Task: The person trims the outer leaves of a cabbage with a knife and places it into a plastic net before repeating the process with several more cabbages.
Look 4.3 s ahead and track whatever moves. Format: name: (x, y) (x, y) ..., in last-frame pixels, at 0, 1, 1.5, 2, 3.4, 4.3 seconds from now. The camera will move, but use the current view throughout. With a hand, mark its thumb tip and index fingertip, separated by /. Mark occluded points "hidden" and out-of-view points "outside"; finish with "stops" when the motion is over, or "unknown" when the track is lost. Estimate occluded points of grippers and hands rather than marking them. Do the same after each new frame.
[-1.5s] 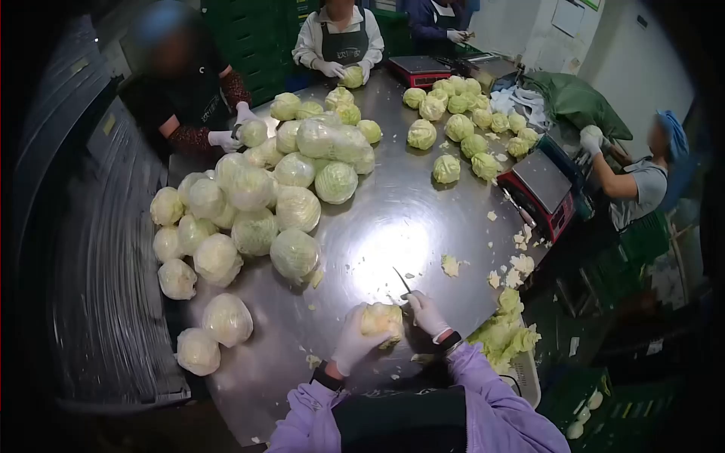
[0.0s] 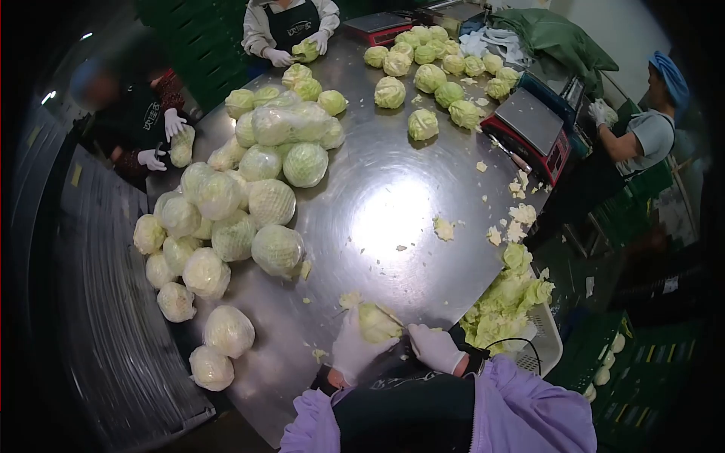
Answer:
curved knife: (394, 319) (392, 312) (386, 305) (379, 298) (375, 303) (449, 265)
light green cabbage: (377, 324) (366, 328) (368, 317) (370, 317) (358, 319) (317, 313)
green outer cabbage leaves: hidden hidden hidden hidden (361, 298) (434, 301)
left hand: (395, 343)/(356, 304) (371, 357)/(348, 311) (383, 336)/(345, 310) (381, 336)/(353, 306) (351, 336)/(328, 306) (291, 318)/(309, 303)
right hand: (411, 340)/(412, 333) (401, 326)/(395, 317) (389, 329)/(389, 307) (387, 311)/(388, 300) (374, 331)/(376, 303) (445, 295)/(443, 286)

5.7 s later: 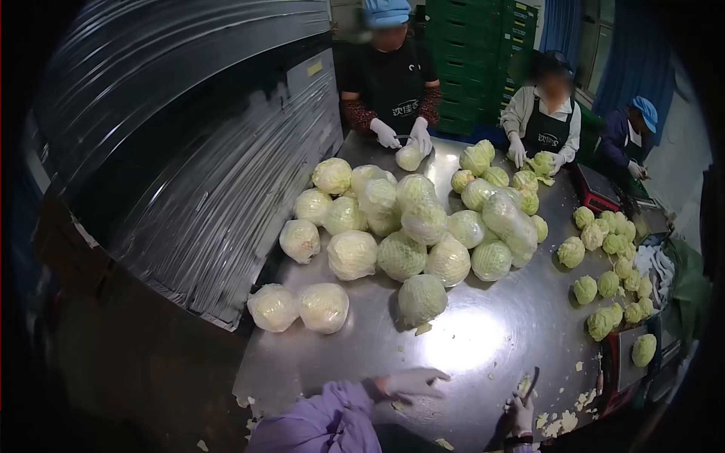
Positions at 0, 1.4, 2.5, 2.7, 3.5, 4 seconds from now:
curved knife: (530, 387) (464, 369) (465, 401) (462, 418) (471, 416) (479, 393)
pale yellow cabbage: (324, 307) (418, 366) (445, 404) (445, 404) (419, 405) (417, 407)
clear plastic wrap: (324, 307) (419, 365) (455, 407) (457, 405) (435, 413) (435, 414)
left hand: (442, 397)/(445, 380) (403, 353)/(416, 354) (458, 424)/(458, 389) (461, 421)/(458, 388) (419, 427)/(425, 392) (411, 433)/(419, 396)
right hand: (516, 397)/(515, 392) (439, 385)/(444, 375) (458, 429)/(462, 427) (456, 442)/(459, 442) (456, 428)/(458, 427) (458, 405)/(457, 401)

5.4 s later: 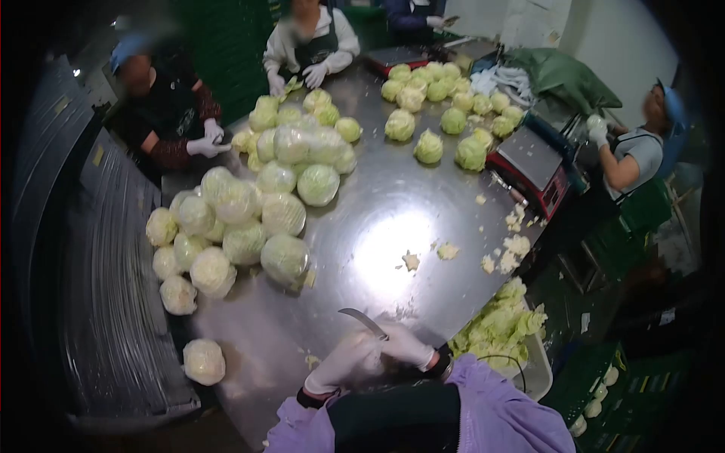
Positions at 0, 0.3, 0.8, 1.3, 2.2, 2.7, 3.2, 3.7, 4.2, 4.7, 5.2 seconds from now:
curved knife: (366, 323) (372, 306) (469, 315) (535, 314) (390, 314) (387, 308) (392, 310) (401, 284) (410, 288) (388, 297) (397, 301)
pale yellow cabbage: (372, 353) (368, 354) (382, 348) (363, 339) (364, 326) (386, 315) (388, 313) (392, 311) (361, 328) (374, 322) (379, 328)
clear plastic wrap: (372, 349) (366, 345) (437, 303) (515, 348) stops
pale outer cabbage leaves: hidden hidden hidden hidden hidden hidden hidden (390, 286) (374, 278) stops
left hand: (372, 346)/(379, 351) (370, 371)/(348, 327) (388, 360)/(386, 325) (342, 331)/(356, 322) (380, 350)/(343, 303) (401, 329)/(371, 298) (399, 331)/(367, 296) (401, 330)/(371, 295) (370, 346)/(336, 319) (389, 340)/(353, 313) (393, 351)/(362, 319)
right hand: (371, 344)/(362, 328) (370, 339)/(368, 342) (470, 299)/(468, 308) (516, 333)/(518, 327) (385, 339)/(380, 315) (401, 324)/(403, 304) (403, 325)/(407, 306) (409, 296)/(410, 290) (407, 301)/(409, 288) (395, 317)/(396, 297) (394, 333)/(395, 312)

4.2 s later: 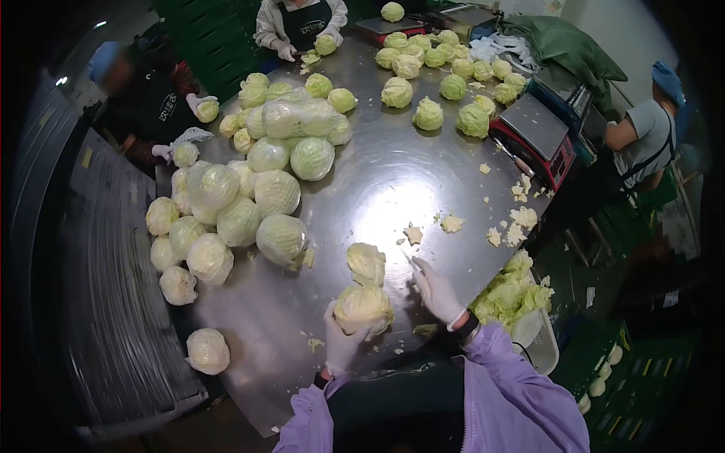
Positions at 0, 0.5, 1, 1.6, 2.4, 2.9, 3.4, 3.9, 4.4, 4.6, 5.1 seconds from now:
curved knife: (412, 265) (390, 276) (399, 280) (384, 288) (356, 296) (442, 265) (427, 285) (391, 303) (390, 287) (406, 266) (389, 275)
pale yellow cabbage: (362, 309) (375, 302) (382, 309) (374, 307) (337, 315) (316, 316) (360, 300) (358, 310) (355, 314) (359, 308) (355, 303)
pale outer cabbage leaves: (366, 263) (366, 263) (366, 263) (366, 263) (366, 263) (389, 283) (500, 296) hidden hidden hidden hidden
left hand: (372, 328)/(337, 300) (392, 321)/(353, 294) (397, 333)/(363, 300) (383, 336)/(361, 293) (343, 335)/(323, 304) (308, 317)/(320, 302) (330, 296)/(357, 282) (374, 327)/(338, 296) (378, 329)/(346, 295) (379, 323)/(347, 291) (368, 322)/(347, 285)
right hand: (410, 280)/(412, 265) (397, 296)/(399, 275) (397, 315)/(398, 291) (385, 320)/(388, 297) (363, 315)/(362, 301) (435, 290)/(434, 287) (422, 315)/(421, 288) (392, 315)/(380, 316) (382, 314)/(385, 309) (397, 293)/(395, 280) (398, 292)/(393, 283)

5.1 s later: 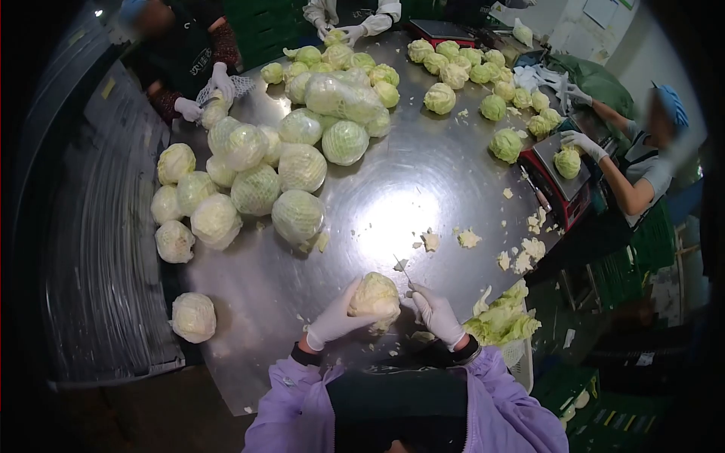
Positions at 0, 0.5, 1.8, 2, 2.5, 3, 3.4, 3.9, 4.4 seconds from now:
curved knife: (407, 277) (388, 295) (432, 265) (438, 261) (441, 272) (425, 324) (447, 275) (469, 246) (426, 268)
pale yellow cabbage: (374, 299) (382, 299) (395, 302) (398, 307) (427, 308) (407, 293) (460, 230) (467, 114) (467, 114)
wrapped white cabbage: (194, 317) (194, 317) (194, 317) (194, 317) (194, 317) (194, 317) (194, 317) (190, 317) (213, 309)
left hand: (379, 321)/(362, 278) (382, 315)/(372, 279) (405, 319)/(391, 283) (390, 310)/(384, 285) (392, 309)/(393, 286) (408, 316)/(386, 275) (352, 299)/(339, 282) (206, 318)/(173, 327) (196, 312)/(191, 311)
right hand: (413, 296)/(408, 285) (403, 306)/(405, 279) (407, 297)/(413, 272) (438, 280)/(434, 272) (435, 299)/(422, 286) (431, 297)/(409, 304) (486, 237)/(457, 235) (476, 211)/(462, 212) (423, 274)/(413, 276)

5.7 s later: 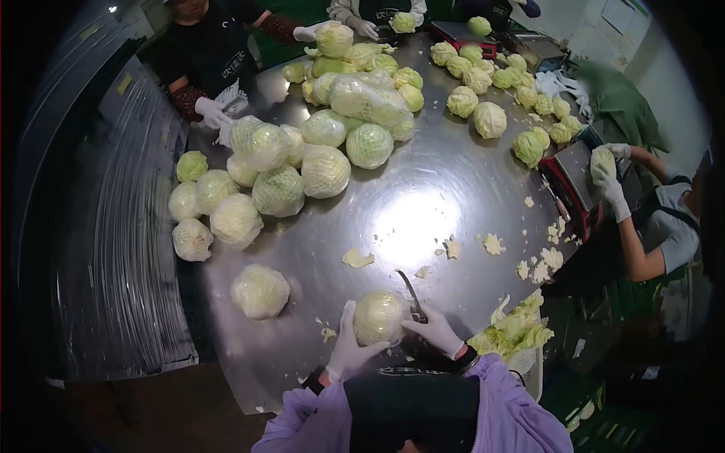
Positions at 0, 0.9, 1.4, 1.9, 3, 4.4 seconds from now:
curved knife: (413, 299) (438, 289) (434, 275) (421, 299) (389, 295) (406, 289)
wrapped green cabbage: (379, 317) (396, 306) (384, 310) (388, 303) (372, 311) (392, 309)
left hand: (382, 337)/(365, 307) (394, 336)/(378, 291) (398, 320)/(377, 294) (372, 288)/(366, 277) (365, 297)/(366, 292) (369, 290)/(366, 280)
right hand: (404, 324)/(405, 305) (427, 308)/(429, 306) (431, 297)/(428, 307) (407, 318)/(421, 297) (392, 313)/(398, 303) (400, 318)/(404, 314)

